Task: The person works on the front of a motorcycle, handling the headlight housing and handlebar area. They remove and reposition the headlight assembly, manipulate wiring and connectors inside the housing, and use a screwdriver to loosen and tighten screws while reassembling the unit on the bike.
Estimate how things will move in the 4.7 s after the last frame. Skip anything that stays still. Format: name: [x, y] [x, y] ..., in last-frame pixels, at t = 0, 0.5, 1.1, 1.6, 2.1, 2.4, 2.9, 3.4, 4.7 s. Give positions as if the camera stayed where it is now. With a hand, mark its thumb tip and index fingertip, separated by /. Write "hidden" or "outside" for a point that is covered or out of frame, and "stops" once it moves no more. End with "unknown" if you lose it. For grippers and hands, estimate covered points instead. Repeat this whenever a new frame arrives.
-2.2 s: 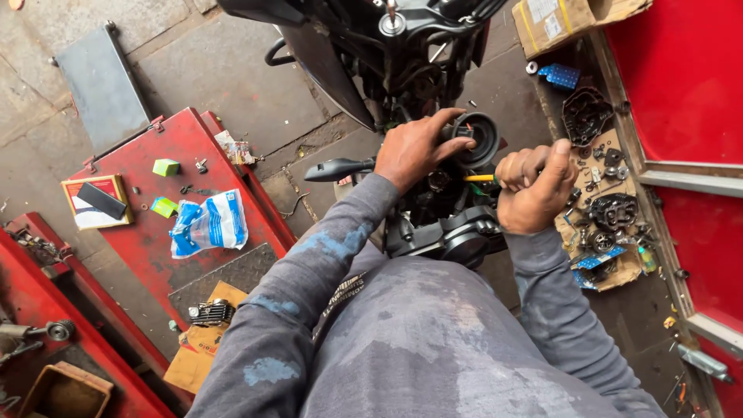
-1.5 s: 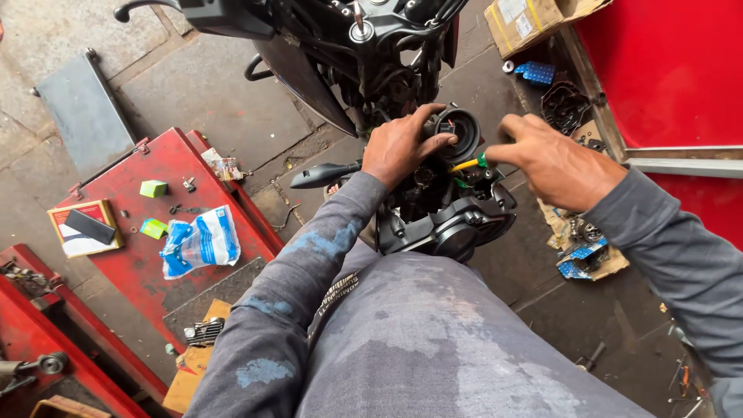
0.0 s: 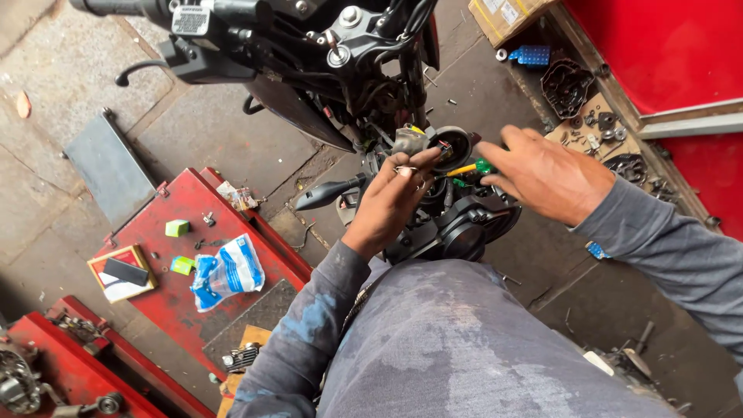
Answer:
yellow and green screwdriver: [470, 168] [479, 163] [486, 165] [488, 163] [501, 168] [496, 167] [504, 163] hidden [505, 162]
small wire spring clip: [405, 170] [413, 177] [421, 184] [431, 186] [405, 161] [404, 165] [431, 182] [454, 182] [449, 174]
left hand: [407, 173]/[413, 160] [426, 179]/[429, 174] [433, 187]/[432, 182] [443, 189]/[446, 182] [411, 165]/[412, 154] [411, 168]/[414, 157] [429, 178]/[426, 182] [454, 184]/[437, 186] [451, 178]/[438, 176]
right hand: [490, 182]/[490, 156] [510, 172]/[503, 157] [521, 176]/[507, 167] [523, 174]/[514, 165] [523, 189]/[500, 167] [512, 185]/[514, 174] [530, 177]/[524, 170] [526, 181]/[513, 163] [526, 176]/[524, 170]

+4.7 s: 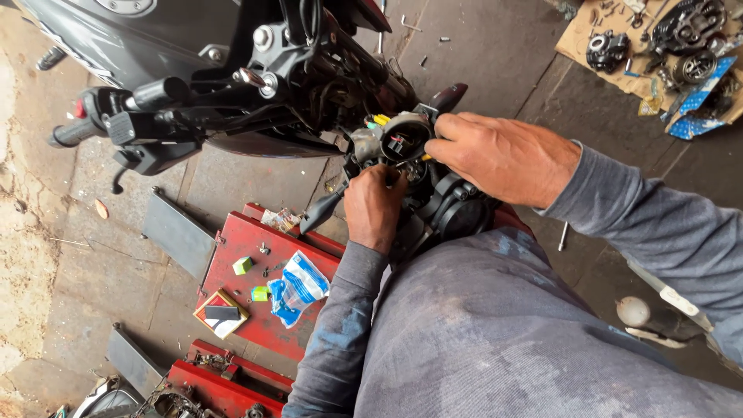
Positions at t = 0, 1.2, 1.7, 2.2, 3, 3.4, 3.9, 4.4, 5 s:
yellow and green screwdriver: [427, 157] [426, 159] [425, 158] [426, 160] [458, 169] [526, 185] [568, 166] hidden hidden
small wire spring clip: [402, 170] hidden hidden hidden [404, 174] hidden hidden hidden [434, 244]
left hand: [404, 173]/[393, 176] [405, 175]/[404, 164] [402, 177]/[407, 166] [398, 171]/[405, 165] [396, 173]/[404, 161] [364, 196]/[383, 190] [416, 228]/[431, 245] [438, 252]/[461, 259] [431, 259]/[448, 261]
right hand: [455, 161]/[450, 156] [459, 164]/[451, 159] [457, 167]/[443, 159] [462, 170]/[446, 162] [495, 196]/[474, 171] [599, 185]/[583, 170] [644, 144]/[627, 133] [521, 180]/[497, 167] [448, 255]/[439, 241]

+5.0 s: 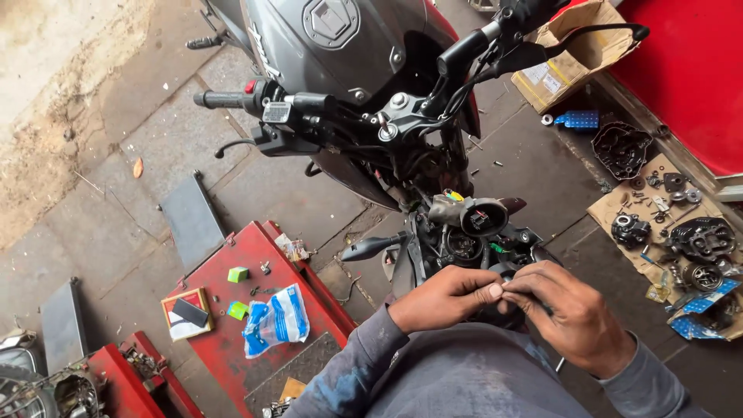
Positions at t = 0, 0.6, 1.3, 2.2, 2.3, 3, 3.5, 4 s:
yellow and green screwdriver: hidden [566, 281] [552, 270] hidden hidden hidden hidden hidden
small wire spring clip: [504, 284] [461, 239] [495, 254] hidden hidden hidden hidden hidden
left hand: [501, 291]/[506, 305] [452, 261]/[471, 237] [477, 262]/[484, 242] [470, 236]/[477, 235] [473, 238]/[477, 235] [451, 232]/[450, 233] [453, 233]/[458, 236] [457, 230]/[467, 234]
right hand: [510, 299]/[509, 283] [535, 276]/[536, 261] [521, 263]/[518, 254] [490, 239]/[490, 232] [490, 239]/[489, 231] [497, 238]/[496, 232] [495, 238]/[490, 232] [494, 237]/[489, 231]

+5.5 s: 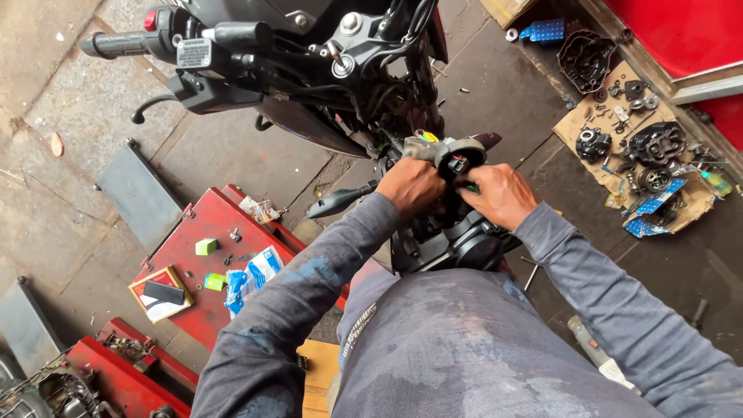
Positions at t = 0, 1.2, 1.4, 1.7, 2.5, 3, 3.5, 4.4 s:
yellow and green screwdriver: [474, 188] hidden hidden [551, 210] [547, 210] [550, 218] [552, 213] [556, 204]
left hand: [437, 200]/[423, 191] [445, 196]/[442, 182] [446, 189]/[440, 181] [449, 182]/[441, 178] [449, 182]/[440, 171] [443, 183]/[434, 182] [447, 169]/[440, 167] [438, 164]/[451, 159]
right hand: [459, 191]/[473, 185] [468, 194]/[464, 183] [469, 189]/[467, 179] [472, 182]/[471, 174] [470, 180]/[468, 173] [469, 188]/[466, 177] [466, 176]/[464, 161] [472, 176]/[473, 166]

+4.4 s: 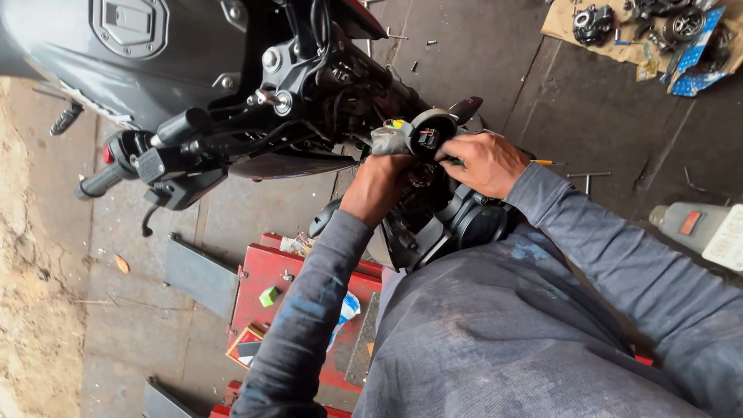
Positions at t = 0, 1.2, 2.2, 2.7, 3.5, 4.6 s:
yellow and green screwdriver: [541, 163] hidden [545, 158] [559, 117] [564, 108] [572, 122]
left hand: [406, 172]/[417, 161] [428, 168]/[426, 173] [412, 173]/[410, 178] [420, 171]/[418, 175] [419, 169]/[418, 172] [429, 171]/[420, 170]
right hand: [444, 169]/[442, 158] [453, 170]/[449, 156] [453, 167]/[453, 158] [472, 170]/[467, 173] [467, 173]/[449, 170] [471, 167]/[452, 164]

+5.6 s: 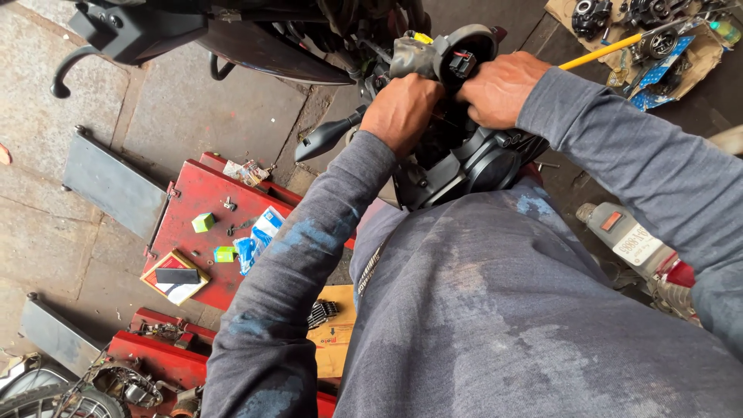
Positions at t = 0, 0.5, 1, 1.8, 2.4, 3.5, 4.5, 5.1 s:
yellow and green screwdriver: [590, 57] [599, 75] [597, 67] [583, 89] [568, 82] [575, 62] hidden [572, 95]
left hand: [431, 103]/[431, 101] [432, 103]/[425, 108] [428, 97]/[437, 96] [425, 103]/[427, 104] [429, 94]/[421, 104] [429, 91]/[424, 96] [446, 100]/[447, 95] [433, 98]/[431, 104]
right hand: [478, 109]/[470, 102] [484, 105]/[463, 99] [478, 109]/[468, 103] [468, 106]/[465, 94] [465, 100]/[461, 91] [457, 95]/[457, 85] [465, 92]/[472, 83] [465, 97]/[473, 94]

